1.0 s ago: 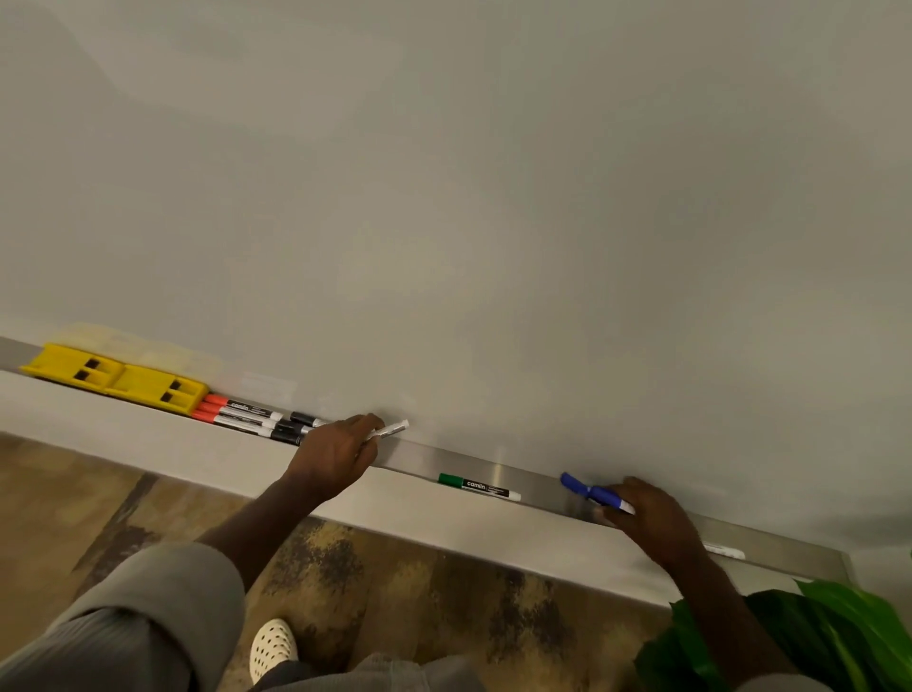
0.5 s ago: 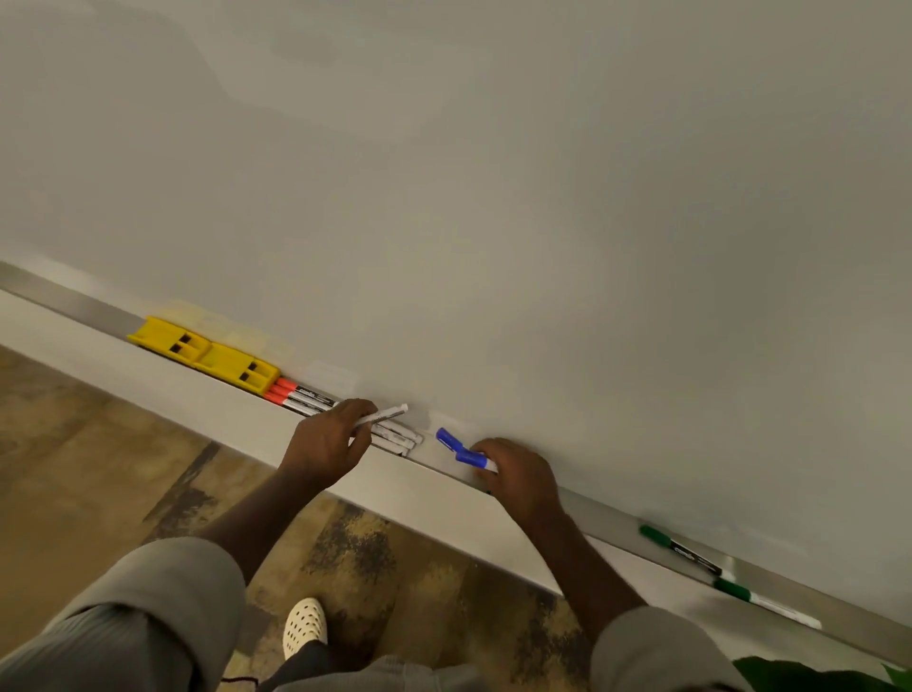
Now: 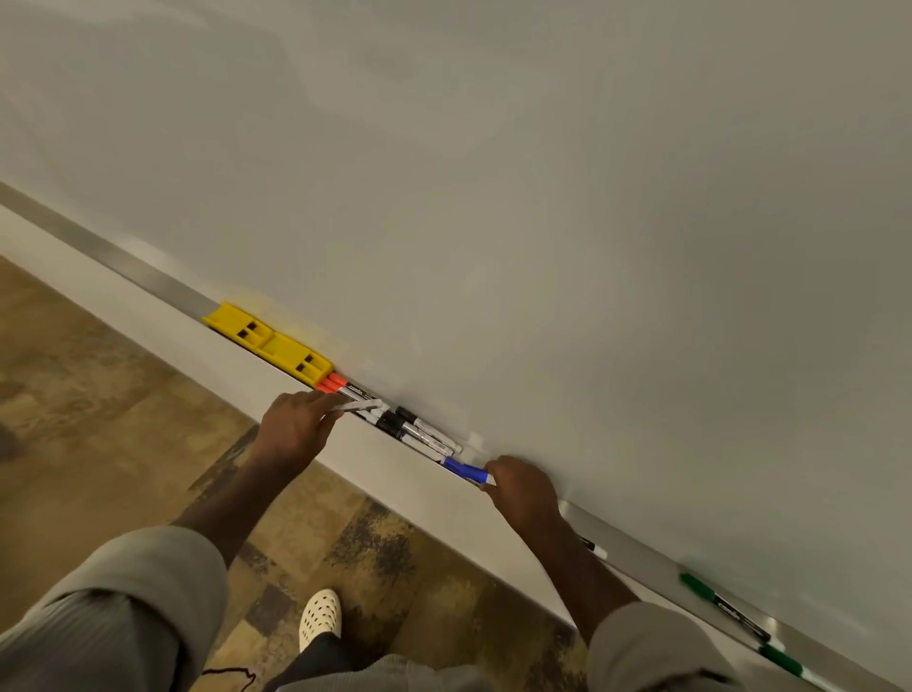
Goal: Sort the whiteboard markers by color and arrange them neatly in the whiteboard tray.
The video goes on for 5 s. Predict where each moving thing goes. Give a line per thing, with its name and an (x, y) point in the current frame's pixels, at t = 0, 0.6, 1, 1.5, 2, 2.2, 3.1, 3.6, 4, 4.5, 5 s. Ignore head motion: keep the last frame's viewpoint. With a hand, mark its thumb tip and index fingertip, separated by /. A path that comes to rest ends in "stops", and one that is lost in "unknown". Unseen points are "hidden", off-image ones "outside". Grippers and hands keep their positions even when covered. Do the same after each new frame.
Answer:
blue-capped marker: (346, 408) (477, 449) (498, 475) (485, 474) stops
blue-capped marker: (492, 481) (568, 508) (604, 533) (525, 490) (489, 463) stops
green-capped marker: (573, 537) (573, 537) (573, 537) (573, 537) (573, 537) (573, 537) (577, 532) (592, 528) (568, 520) (521, 485) (512, 475)
green-capped marker: (725, 606) (725, 606) (725, 606) (725, 606) (725, 606) (725, 606) (725, 606) (731, 612) (728, 612) (832, 672) (838, 685)
green-capped marker: (805, 675) (805, 675) (805, 675) (805, 675) (805, 675) (805, 675) (805, 675) (805, 675) (805, 675) (805, 675) (828, 687)
left hand: (337, 408)/(343, 398) (472, 452)/(484, 444) (496, 476)/(506, 471) (451, 454)/(458, 455) (383, 452)/(398, 451) (407, 457)/(420, 455) (590, 538)/(585, 536) (603, 536)/(598, 535) (576, 530)/(573, 523) (521, 491)/(526, 484) (515, 479)/(521, 473)
right hand: (479, 484)/(488, 473) (536, 506)/(555, 489) (598, 533)/(596, 518) (528, 505)/(525, 489) (487, 487)/(480, 464) (497, 493)/(490, 466) (811, 669)/(803, 646) (755, 621)/(744, 604) (729, 611)/(725, 593) (818, 668)/(820, 661) (820, 687)/(822, 673)

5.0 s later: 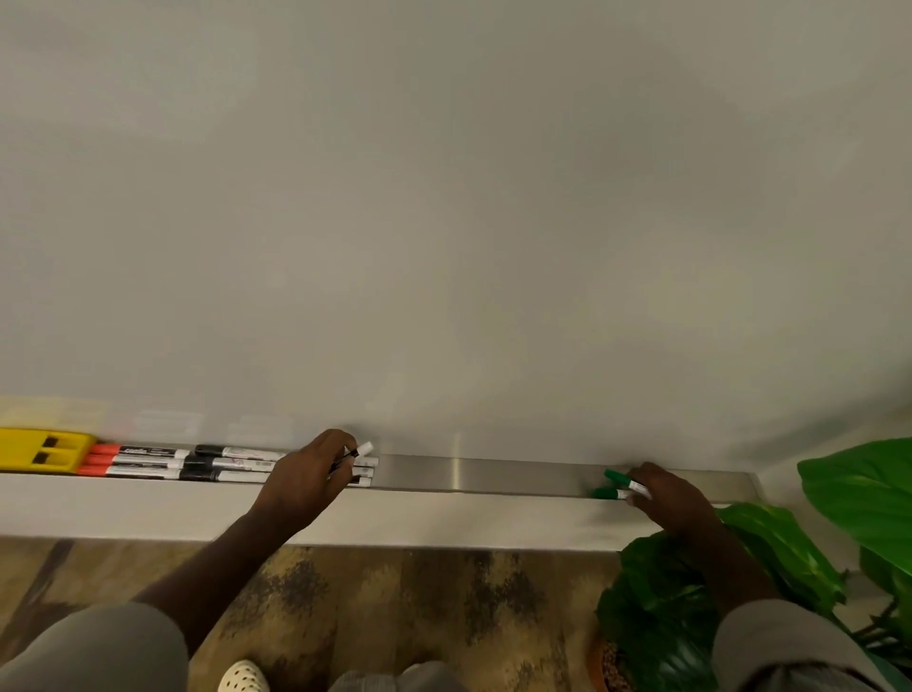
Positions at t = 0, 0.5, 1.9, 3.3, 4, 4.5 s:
green-capped marker: (336, 462) (279, 463) (368, 449) (411, 472) stops
green-capped marker: (641, 489) (533, 481) (536, 478) (442, 465) (422, 461) (421, 461)
green-capped marker: (634, 495) (520, 479) (412, 484) stops
left hand: (350, 463)/(352, 454) (296, 459)/(296, 452) (383, 448)/(388, 441) (334, 477)/(346, 470) (293, 492)/(306, 481) (299, 490)/(312, 480)
right hand: (628, 499)/(629, 488) (518, 484)/(515, 477) (521, 474)/(508, 460) (451, 484)/(440, 464) (436, 492)/(428, 473) (424, 495)/(404, 473)

